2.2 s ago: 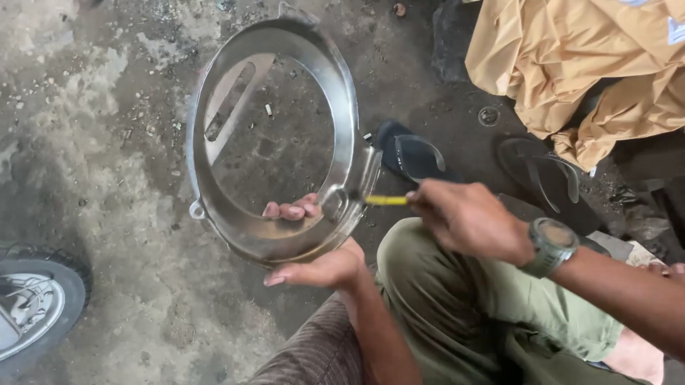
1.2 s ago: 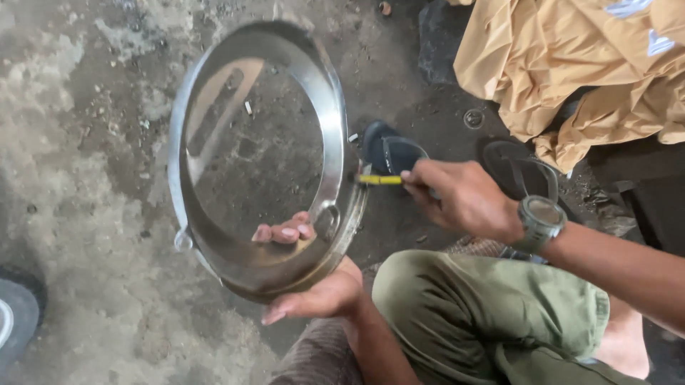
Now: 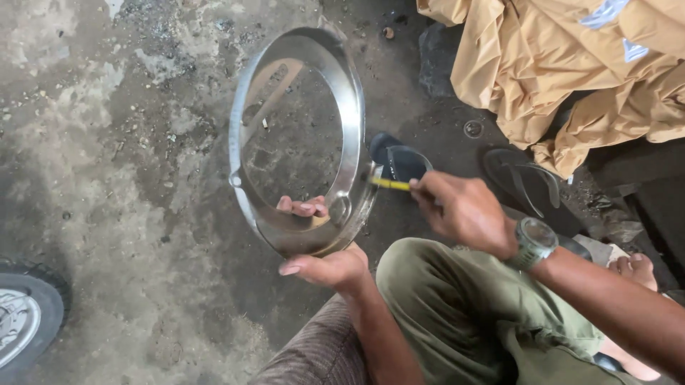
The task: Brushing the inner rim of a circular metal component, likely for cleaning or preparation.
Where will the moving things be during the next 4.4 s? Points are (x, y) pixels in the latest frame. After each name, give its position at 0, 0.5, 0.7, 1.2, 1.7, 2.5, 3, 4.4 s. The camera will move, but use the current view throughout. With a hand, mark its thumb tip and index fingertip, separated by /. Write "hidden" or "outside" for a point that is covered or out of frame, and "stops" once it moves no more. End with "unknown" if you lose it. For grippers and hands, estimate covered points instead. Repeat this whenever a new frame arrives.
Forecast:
circular silver metal fan cover: (301, 144) (316, 159) (319, 158) (333, 150) (344, 149) (356, 146) (369, 139) (365, 138)
small yellow-handled brush: (411, 187) (412, 200) (403, 213) (433, 189) (420, 214) (436, 190) (469, 132) (475, 184)
left hand: (279, 275)/(285, 201) (294, 264)/(308, 207) (298, 256)/(312, 205) (306, 250)/(320, 197) (314, 245)/(329, 192) (321, 242)/(339, 191) (306, 233)/(335, 184) (318, 231)/(326, 180)
right hand: (419, 199)/(419, 199) (422, 211)/(425, 207) (412, 221)/(415, 223) (441, 197)/(441, 197) (429, 219)/(431, 222) (443, 198)/(446, 201) (441, 147)/(445, 149) (469, 182)/(469, 182)

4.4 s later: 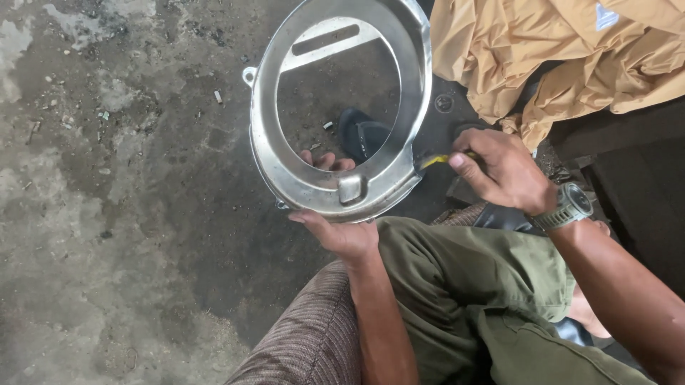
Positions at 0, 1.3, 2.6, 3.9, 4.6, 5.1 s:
circular silver metal fan cover: (340, 105) (367, 108) (364, 109) (383, 104) stops
small yellow-handled brush: (460, 157) (437, 174) (435, 176) (409, 197) (410, 196) (422, 182)
left hand: (289, 217)/(296, 157) (319, 222)/(324, 151) (314, 219)/(316, 156) (336, 214)/(336, 147) stops
right hand: (454, 155)/(454, 155) (418, 177)/(429, 183) (416, 178)/(423, 187) (397, 200)/(396, 199) (397, 199)/(403, 202) (402, 186)/(410, 189)

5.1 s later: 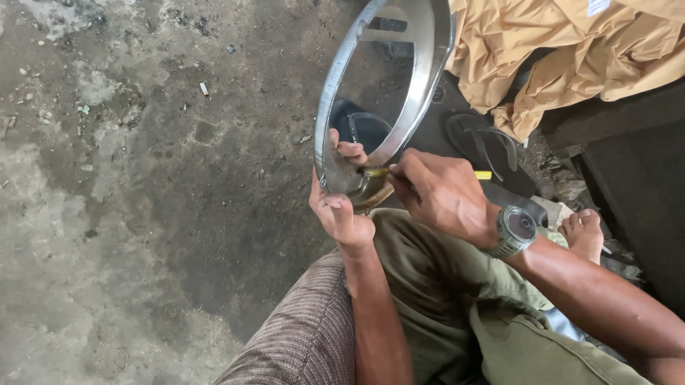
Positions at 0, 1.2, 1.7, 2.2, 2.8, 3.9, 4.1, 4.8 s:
circular silver metal fan cover: (379, 93) (378, 94) (365, 93) (361, 94) (357, 90) (385, 100) (401, 99) (388, 102)
small yellow-handled brush: (415, 173) (407, 192) (395, 199) (385, 190) (391, 187) (420, 166) (416, 173) (415, 173)
left hand: (330, 204)/(331, 136) (325, 200)/(329, 135) (298, 203)/(314, 138) (299, 194)/(317, 136) (296, 190)/(298, 140) (317, 193)/(326, 141) (333, 191)/(338, 140) (315, 193)/(339, 148)
right hand: (396, 178)/(403, 181) (389, 195)/(395, 195) (383, 194)/(396, 193) (368, 194)/(371, 189) (369, 190)/(376, 186) (402, 165)/(406, 160) (397, 170)/(398, 170) (389, 169)/(400, 169)

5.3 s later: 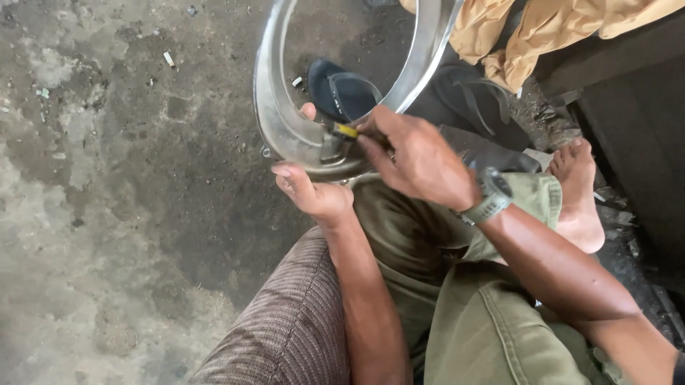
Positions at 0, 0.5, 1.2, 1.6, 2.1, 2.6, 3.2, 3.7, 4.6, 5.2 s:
circular silver metal fan cover: (351, 59) (364, 63) (372, 64) (371, 66) (388, 66) (393, 67) (383, 67) (389, 65) (373, 64) (388, 62)
small yellow-handled brush: (381, 144) (399, 127) (387, 141) (385, 145) (378, 140) (377, 137) (373, 153) (372, 149) (368, 159) (364, 155)
left hand: (279, 167)/(308, 120) (292, 176)/(298, 157) (294, 167)/(307, 176) (289, 173)/(312, 170) (295, 169)/(319, 138) (293, 174)/(313, 167) (290, 176)/(312, 173) (292, 166)/(314, 157) (288, 173)/(309, 171) (294, 171)/(325, 157)
right hand: (362, 146)/(367, 139) (379, 134)/(385, 135) (376, 137)/(381, 145) (373, 139)/(380, 148) (364, 134)/(368, 141) (367, 131)/(369, 138) (365, 139)/(367, 151) (361, 141)/(361, 146) (360, 147)/(362, 148) (356, 143)/(357, 142)

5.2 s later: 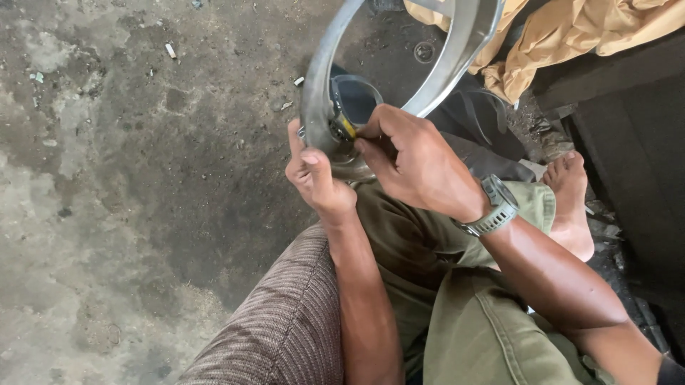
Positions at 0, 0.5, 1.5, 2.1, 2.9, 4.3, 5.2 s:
circular silver metal fan cover: (397, 62) (381, 62) (392, 64) (385, 63) stops
left hand: (298, 165)/(328, 154) (295, 168)/(306, 172) (294, 167)/(315, 170) (290, 164)/(321, 159) (291, 164)/(314, 158) (313, 149)/(331, 127) (309, 153)/(332, 135)

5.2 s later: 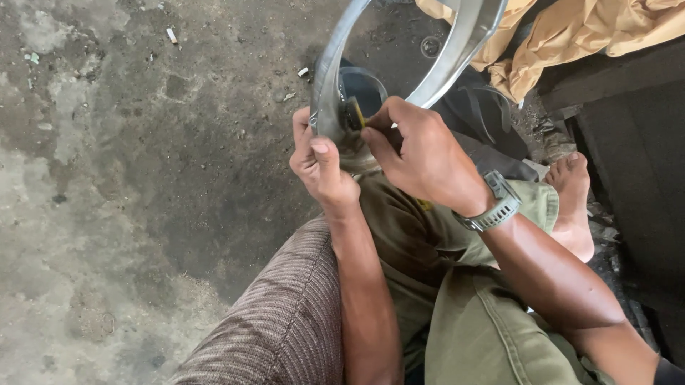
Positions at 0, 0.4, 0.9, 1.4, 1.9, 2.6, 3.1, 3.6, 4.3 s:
circular silver metal fan cover: (402, 58) (400, 55) (393, 54) (407, 60) (405, 58) (409, 57) (387, 55) (396, 59) (382, 50)
small yellow-handled brush: (381, 150) (377, 152) (380, 155) (378, 151) (379, 149) (379, 145) (377, 152) (377, 147) (372, 136)
left hand: (319, 144)/(342, 126) (311, 147)/(332, 137) (315, 142)/(338, 123) (317, 141)/(343, 121) (324, 139)/(349, 117) (317, 139)/(345, 117) (316, 138)/(343, 117) (315, 140)/(344, 120) (296, 149)/(315, 153)
right hand: (369, 127)/(371, 128) (365, 131)/(367, 133) (364, 137)/(366, 136) (370, 124)/(368, 123) (368, 130)/(368, 128) (368, 126)/(372, 123) (364, 136)/(371, 137) (364, 128)/(368, 127) (354, 121)/(365, 138)

